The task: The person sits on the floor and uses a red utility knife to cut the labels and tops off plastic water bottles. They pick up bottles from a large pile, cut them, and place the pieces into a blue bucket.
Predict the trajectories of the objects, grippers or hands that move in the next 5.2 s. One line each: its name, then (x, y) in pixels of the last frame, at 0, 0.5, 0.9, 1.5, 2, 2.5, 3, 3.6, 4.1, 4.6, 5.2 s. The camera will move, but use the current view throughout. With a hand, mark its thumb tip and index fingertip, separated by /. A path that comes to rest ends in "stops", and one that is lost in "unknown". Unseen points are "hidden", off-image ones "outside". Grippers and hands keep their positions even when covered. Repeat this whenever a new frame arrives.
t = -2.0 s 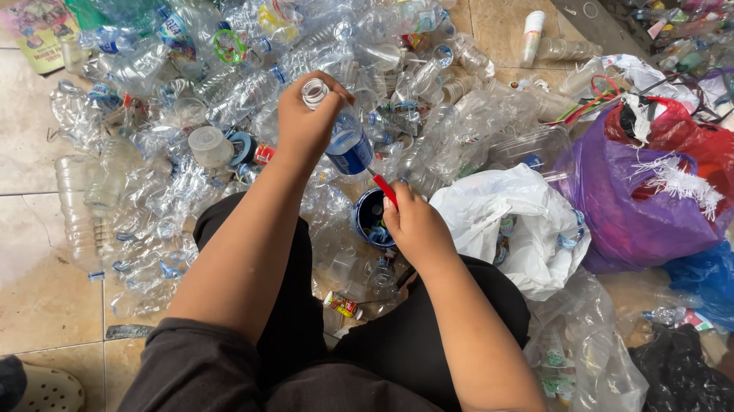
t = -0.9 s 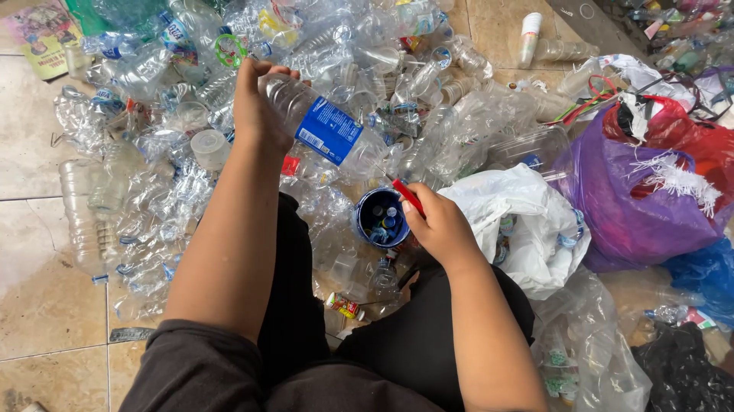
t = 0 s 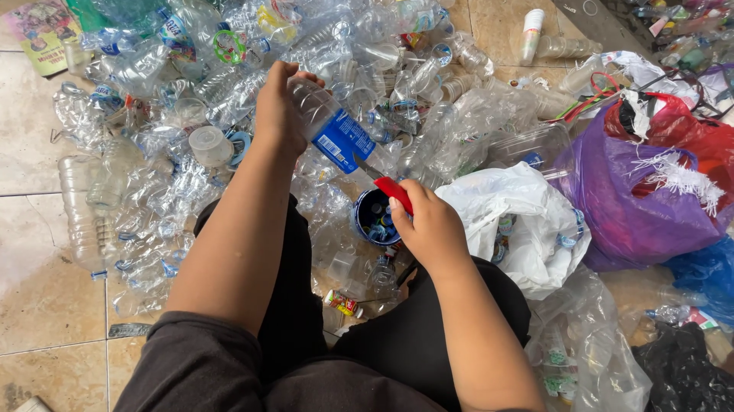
clear plastic bottle: (339, 136) (343, 128) (342, 128) (349, 131) (343, 142) (334, 149) (335, 154) (335, 154) (343, 149) (351, 143) (346, 145)
red utility knife: (392, 190) (389, 183) (389, 183) (393, 181) (393, 189) (415, 206) (406, 202) (401, 203) (405, 194) (402, 187) (394, 190)
blue bottle label: (343, 141) (349, 134) (347, 134) (354, 138) (349, 149) (340, 160) (339, 163) (339, 162) (349, 156) (357, 151) (351, 154)
left hand: (290, 66)/(307, 77) (287, 70)/(305, 75) (285, 71)/(302, 74) (295, 73)/(313, 78) (301, 71)/(321, 82) (305, 72)/(319, 83) (309, 72)/(324, 87) (304, 71)/(323, 85) (306, 73)/(323, 86) stops
right hand: (394, 204)/(400, 188) (388, 196)/(404, 184) (389, 196)/(400, 190) (393, 189)/(409, 182) (391, 200)/(403, 185) (407, 219)/(415, 199) (400, 213)/(410, 194) (397, 211)/(396, 203) (400, 205)/(412, 192) (399, 195)/(409, 194) (394, 200)/(402, 212)

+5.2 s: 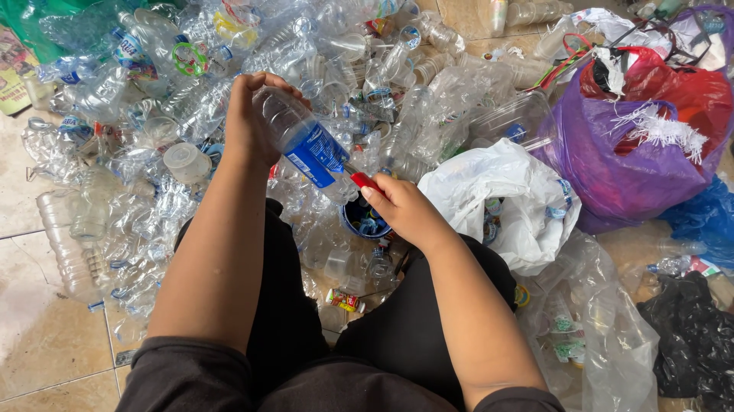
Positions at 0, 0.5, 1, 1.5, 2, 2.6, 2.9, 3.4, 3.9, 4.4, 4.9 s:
clear plastic bottle: (310, 144) (310, 143) (314, 142) (317, 141) (320, 142) (320, 140) (321, 142) (324, 135) (343, 135) (357, 142) (332, 133)
red utility knife: (366, 183) (367, 179) (369, 186) (369, 179) (369, 181) (367, 177) (368, 177) (399, 160) (400, 161) (406, 163) (396, 168)
blue bottle label: (317, 153) (316, 151) (322, 150) (325, 149) (329, 151) (328, 150) (327, 152) (330, 162) (368, 161) (361, 173) (346, 172)
left hand: (257, 77)/(279, 86) (258, 76)/(278, 85) (256, 78)/(277, 86) (258, 82)/(281, 88) (268, 83)/(289, 88) (275, 88)/(293, 91) (274, 86)/(294, 91) (263, 82)/(287, 87) (328, 106)/(335, 105) (349, 124)/(351, 119) (286, 88)/(305, 97)
right hand: (367, 193)/(377, 204) (366, 189)/(379, 188) (367, 198)/(381, 194) (368, 190)/(374, 201) (367, 189)/(381, 194) (370, 181)/(366, 201) (366, 185)/(371, 196) (386, 169)/(396, 167) (370, 165)/(382, 149) (374, 161)/(380, 159) (369, 170)/(374, 168)

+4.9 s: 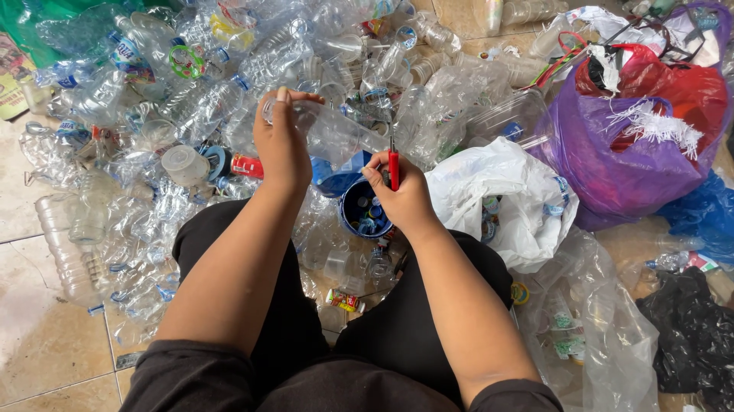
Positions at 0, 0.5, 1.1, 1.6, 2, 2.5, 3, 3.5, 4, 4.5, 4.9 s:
clear plastic bottle: (328, 134) (302, 117) (305, 127) (328, 148) (332, 154) (323, 140) (359, 95) (365, 99) (353, 102) (358, 99) (389, 115)
red utility knife: (393, 167) (447, 167) (526, 243) (514, 229) (515, 199) (390, 168) (404, 152) (400, 156) (388, 158) (403, 151) (419, 145)
blue bottle label: (342, 174) (353, 190) (551, 208) (496, 233) stops
left hand: (281, 89)/(300, 98) (220, 79)/(243, 83) (238, 76)/(259, 88) (263, 77)/(290, 91) (268, 83)/(290, 94) (244, 72)/(294, 68) (366, 150)/(329, 85) (367, 153)/(333, 89) (359, 145)/(326, 97) (359, 150)/(329, 94) (373, 167)/(358, 100)
right hand: (367, 170)/(371, 168) (410, 179)/(414, 173) (519, 256)/(514, 254) (500, 239)/(521, 239) (480, 210)/(492, 204) (361, 201)/(382, 185) (373, 167)/(396, 159) (380, 170)/(398, 161) (370, 171)/(389, 160) (374, 160)/(395, 160) (381, 152)/(407, 153)

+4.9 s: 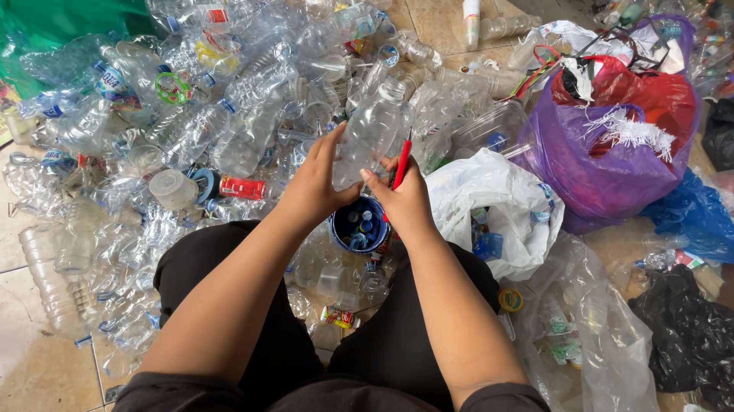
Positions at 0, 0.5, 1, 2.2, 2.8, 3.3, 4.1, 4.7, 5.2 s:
clear plastic bottle: (372, 135) (369, 134) (374, 133) (375, 135) (369, 135) (372, 132) (391, 132) (378, 139) (367, 133)
red utility knife: (403, 162) (402, 162) (409, 159) (403, 160) (394, 164) (399, 163) (424, 156) (409, 169) (398, 170)
right hand: (365, 172)/(391, 171) (367, 171)/(390, 170) (369, 167)/(396, 165) (365, 171)/(391, 164) (358, 180)/(380, 170) (368, 179)/(389, 172) (394, 167)/(419, 145) (374, 184)/(401, 169) (364, 184)/(389, 175)

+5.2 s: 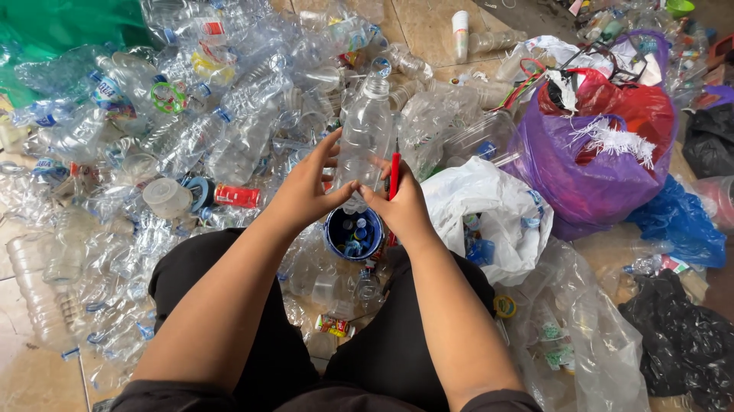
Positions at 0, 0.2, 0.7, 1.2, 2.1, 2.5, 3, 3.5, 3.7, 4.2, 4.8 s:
clear plastic bottle: (365, 137) (360, 137) (362, 147) (356, 152) (366, 141) (332, 123) (333, 127) (346, 132) (342, 132) (349, 136) (337, 154)
red utility knife: (395, 174) (389, 175) (390, 180) (390, 182) (407, 176) (394, 176) (366, 192) (372, 186) (374, 184) (385, 174) (387, 167)
left hand: (356, 186)/(339, 130) (353, 188)/(335, 128) (349, 194)/(336, 134) (341, 193)/(332, 137) (341, 159)/(332, 133) (329, 145)/(317, 134) (317, 136)/(306, 131) (338, 144)/(318, 147) (334, 140)/(314, 144) (345, 154)/(319, 156) (334, 188)/(305, 156)
right hand: (362, 187)/(386, 179) (356, 190)/(381, 174) (353, 194)/(383, 183) (352, 195)/(383, 187) (372, 177)/(393, 178) (374, 177)/(385, 184) (355, 199)/(375, 191) (364, 194)/(385, 187) (365, 192)/(387, 187) (375, 180)/(397, 180) (376, 172)/(395, 178)

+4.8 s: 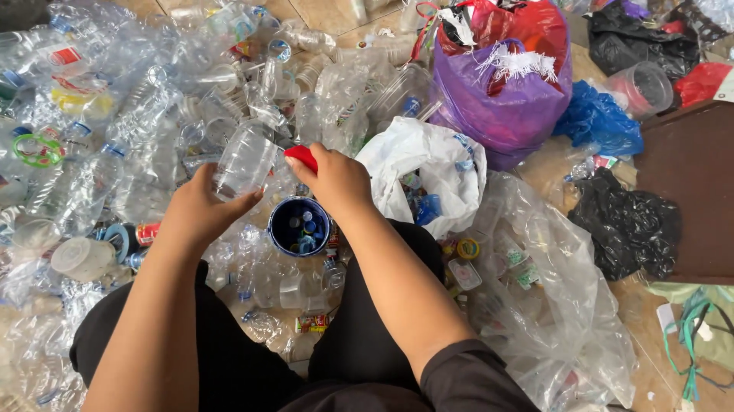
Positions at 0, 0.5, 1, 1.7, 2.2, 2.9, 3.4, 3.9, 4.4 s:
clear plastic bottle: (247, 160) (244, 168) (244, 167) (249, 166) (247, 168) (256, 172) (257, 172) (260, 173) (262, 179)
red utility knife: (300, 157) (300, 161) (295, 163) (297, 179) (294, 179) (299, 179) (295, 182) (302, 183) (306, 188)
left hand: (254, 196)/(215, 173) (243, 204)/(213, 178) (241, 207)/(219, 178) (275, 187)/(228, 143) (266, 185)/(230, 142) (272, 193)/(242, 149) (275, 192)/(241, 151) (278, 192)/(245, 154) (273, 201)/(250, 158)
right hand: (290, 165)/(315, 164) (289, 165)/(312, 178) (286, 165)/(303, 185) (286, 185)/(311, 183) (285, 184)/(311, 180) (289, 182)/(314, 188) (288, 184)/(311, 199) (295, 186)/(322, 196) (300, 192)/(326, 213)

